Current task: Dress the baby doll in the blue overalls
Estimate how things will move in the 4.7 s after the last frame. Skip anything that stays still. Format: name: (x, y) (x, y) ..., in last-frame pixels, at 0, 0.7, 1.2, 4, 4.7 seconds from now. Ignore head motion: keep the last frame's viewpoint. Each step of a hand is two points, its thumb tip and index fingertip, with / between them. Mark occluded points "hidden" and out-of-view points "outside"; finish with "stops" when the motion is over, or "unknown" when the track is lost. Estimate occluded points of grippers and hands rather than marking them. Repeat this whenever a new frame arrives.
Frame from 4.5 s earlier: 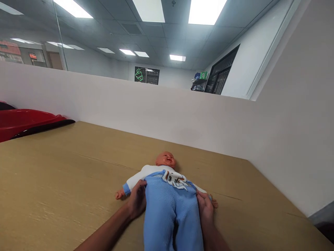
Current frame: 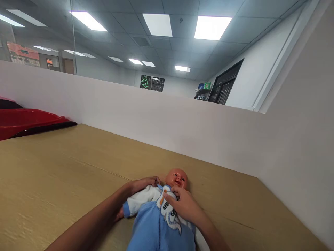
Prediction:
left hand: (160, 179)/(160, 182) (193, 228)/(192, 222) (196, 228)/(200, 227) (173, 184)/(178, 184) (174, 186)/(176, 186)
right hand: (165, 193)/(166, 199) outside/(213, 230) (191, 211)/(193, 202) unknown

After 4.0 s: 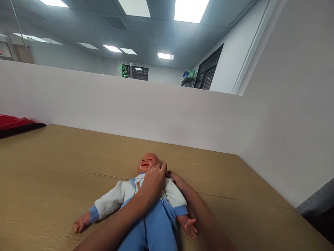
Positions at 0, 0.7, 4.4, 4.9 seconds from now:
baby doll in blue overalls: (146, 206) (150, 209) (156, 204) (149, 204)
left hand: (159, 174)/(164, 173) (160, 177)/(163, 175) (130, 194)/(144, 194) (128, 187)/(146, 195)

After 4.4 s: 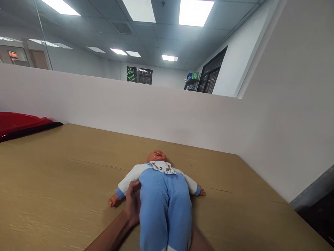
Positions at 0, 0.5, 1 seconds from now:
baby doll in blue overalls: (163, 190) (157, 189) (156, 189)
left hand: (142, 181)/(152, 183) (140, 175)/(154, 183) (142, 175)/(140, 179)

